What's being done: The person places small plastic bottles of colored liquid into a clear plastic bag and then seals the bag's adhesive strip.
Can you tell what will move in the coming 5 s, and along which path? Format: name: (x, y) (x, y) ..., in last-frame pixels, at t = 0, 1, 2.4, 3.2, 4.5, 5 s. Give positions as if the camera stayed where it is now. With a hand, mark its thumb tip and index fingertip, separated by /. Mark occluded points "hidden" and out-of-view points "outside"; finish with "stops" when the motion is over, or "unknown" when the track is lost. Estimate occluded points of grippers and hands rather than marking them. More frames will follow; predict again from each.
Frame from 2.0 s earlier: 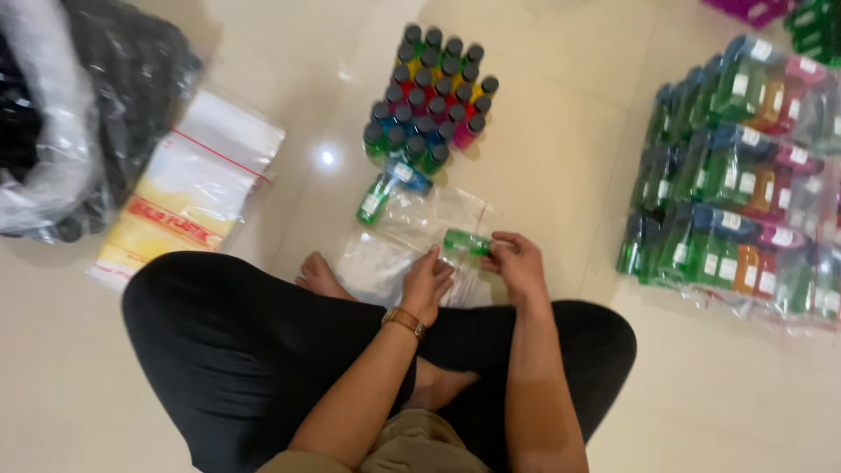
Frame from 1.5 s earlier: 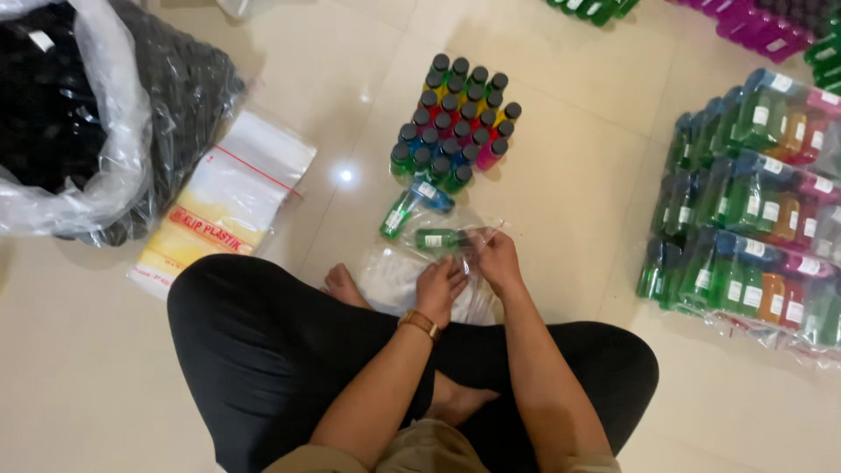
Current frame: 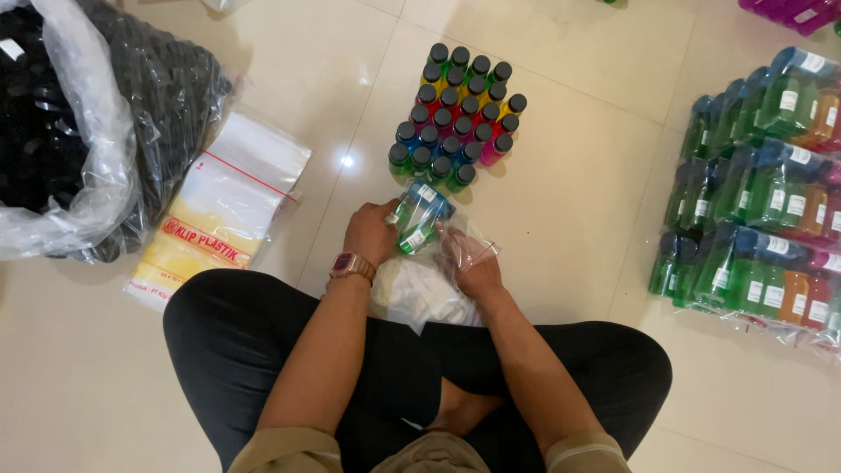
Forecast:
left hand: (392, 228)/(398, 203) (401, 251)/(404, 207) (386, 247)/(390, 215) (389, 251)/(391, 217) (391, 198)/(382, 187) (395, 197)/(387, 187)
right hand: (436, 259)/(440, 234) (440, 255)/(440, 234) (448, 252)/(448, 235) (457, 249)/(457, 228) (497, 156)/(507, 143) (530, 120)/(524, 95)

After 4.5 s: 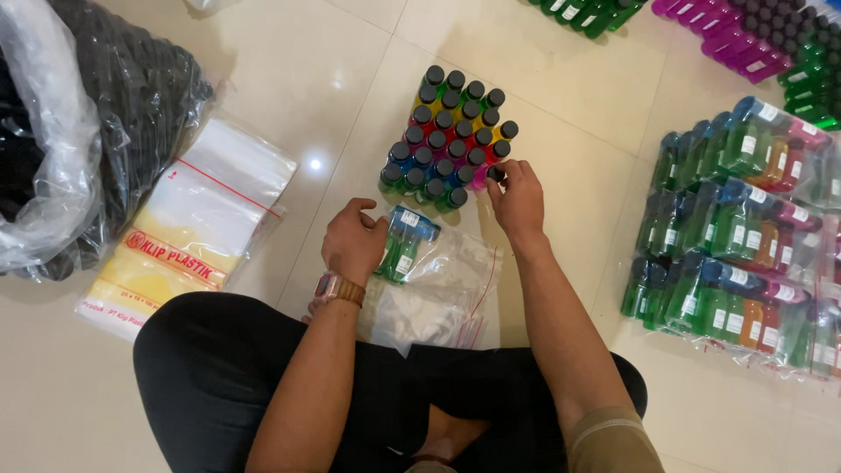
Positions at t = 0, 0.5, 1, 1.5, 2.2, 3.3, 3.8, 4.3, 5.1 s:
yellow liquid bottle: (502, 135) (505, 137) (517, 143) (524, 286) (437, 280) (429, 268) stops
left hand: (384, 221)/(373, 209) (387, 220)/(378, 209) (386, 223)/(378, 211) (418, 239)/(413, 234) (444, 286)/(441, 288) (415, 283)/(393, 238) (414, 284)/(392, 236) (405, 285)/(390, 238) (403, 283)/(393, 236)
right hand: (488, 183)/(498, 170) (520, 149)/(515, 125) (515, 154)/(516, 137) (541, 285)/(546, 273) (456, 286)/(458, 270) (433, 284)/(444, 245) (435, 287)/(439, 249) (436, 291)/(441, 253) (440, 296)/(438, 269)

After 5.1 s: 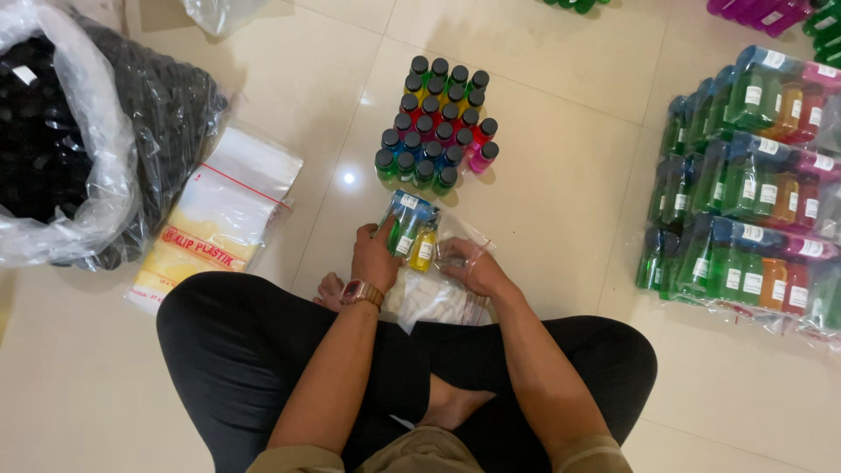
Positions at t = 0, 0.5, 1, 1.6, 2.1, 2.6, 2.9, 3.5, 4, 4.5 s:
pink liquid bottle: (482, 158) (482, 158) (482, 158) (482, 158) (488, 164) (524, 204) (530, 229) (539, 251) (541, 251) (534, 231)
left hand: (403, 260)/(391, 217) (400, 260)/(391, 218) (401, 260)/(389, 217) (405, 261)/(392, 216) (404, 260)/(390, 215) (404, 259)/(391, 217) (410, 247)/(389, 216) (419, 244)/(408, 226) stops
right hand: (440, 272)/(438, 247) (442, 270)/(437, 251) (442, 267)/(436, 252) (524, 200)/(527, 189) (495, 172)/(498, 153) (531, 212)/(533, 193) (546, 244)/(551, 221) (553, 263)/(538, 247) (545, 261)/(550, 242) (542, 240)/(553, 220)

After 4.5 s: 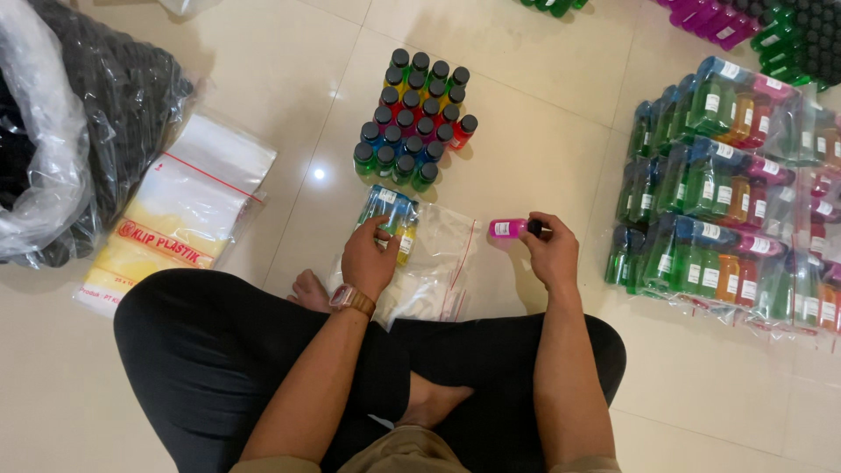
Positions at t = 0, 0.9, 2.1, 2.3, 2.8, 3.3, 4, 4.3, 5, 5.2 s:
clear plastic zip bag: (423, 239) (415, 241) (411, 236) (416, 237) (416, 237) (408, 233) (402, 231) (403, 231) (407, 234) (408, 237)
pink liquid bottle: (513, 229) (456, 239) (438, 224) stops
red liquid bottle: (463, 131) (463, 131) (463, 131) (463, 131) (463, 131) (463, 131) (463, 131) (463, 131) (465, 138) (490, 179)
left hand: (396, 238)/(389, 220) (499, 272)/(483, 259) (437, 258)/(429, 246) (417, 257)/(399, 223) (417, 257)/(405, 221) (455, 250)/(446, 210) (449, 246)/(441, 211) (448, 244)/(441, 211) (437, 288)/(429, 280) (435, 286)/(427, 279)
right hand: (521, 238)/(531, 218) (471, 251)/(477, 242) (455, 244)/(457, 224) (451, 240)/(458, 225) (457, 246)/(459, 222) (472, 240)/(464, 230) (465, 247)/(465, 244) (467, 247)/(466, 243) (468, 143)/(471, 126) (494, 179)/(505, 167)

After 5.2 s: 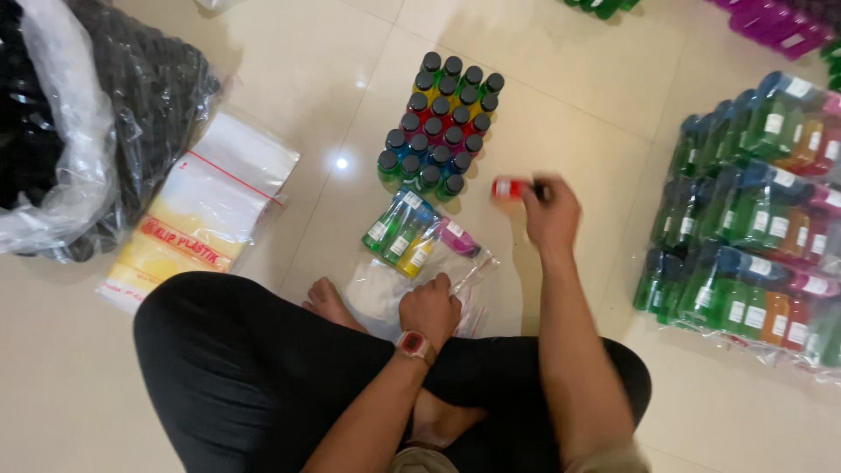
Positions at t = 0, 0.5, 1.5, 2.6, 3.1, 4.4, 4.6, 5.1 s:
red liquid bottle: (518, 191) (480, 283) (440, 272) (430, 263) (425, 268) (419, 265) (427, 268) (427, 268)
left hand: (452, 297)/(445, 290) (462, 295)/(455, 292) (431, 288)/(406, 285) (429, 288)/(417, 281) (435, 292)/(438, 291) (435, 297)/(436, 296) (435, 299)/(436, 300) (447, 309)/(442, 308)
right hand: (522, 191)/(534, 179) (492, 277)/(505, 279) (454, 266)/(463, 263) (446, 284)/(444, 265) (433, 292)/(425, 285) (437, 318)/(423, 279) (462, 281)/(458, 277) (484, 255)/(485, 261)

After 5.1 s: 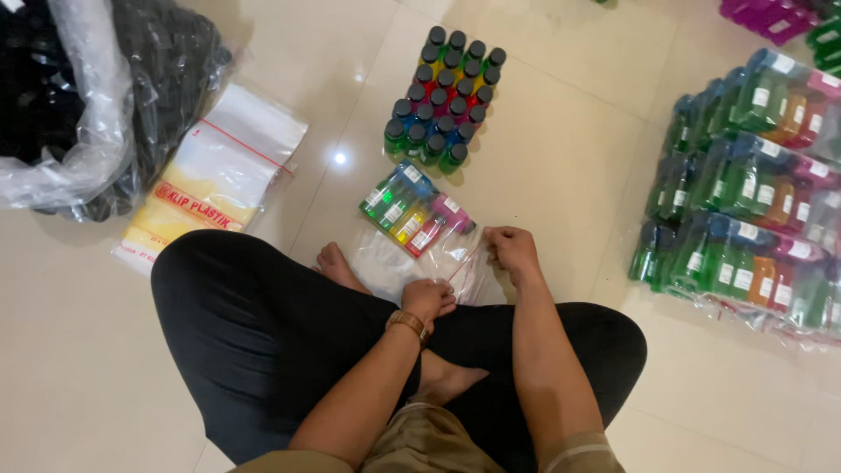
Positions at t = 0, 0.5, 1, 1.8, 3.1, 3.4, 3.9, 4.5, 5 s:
left hand: (447, 281)/(442, 282) (451, 284)/(447, 286) (448, 283)/(448, 284) (451, 276)/(451, 281) (455, 280)/(455, 288) (457, 282)/(457, 290) (457, 284)/(458, 293) (457, 280)/(455, 286) (456, 275)/(456, 284)
right hand: (484, 229)/(484, 235) (494, 222)/(490, 230) (457, 271)/(460, 282) (449, 274)/(450, 279) (470, 257)/(469, 259) (483, 247)/(480, 249) (494, 227)/(489, 228) (460, 269)/(463, 274) (451, 273)/(457, 277)

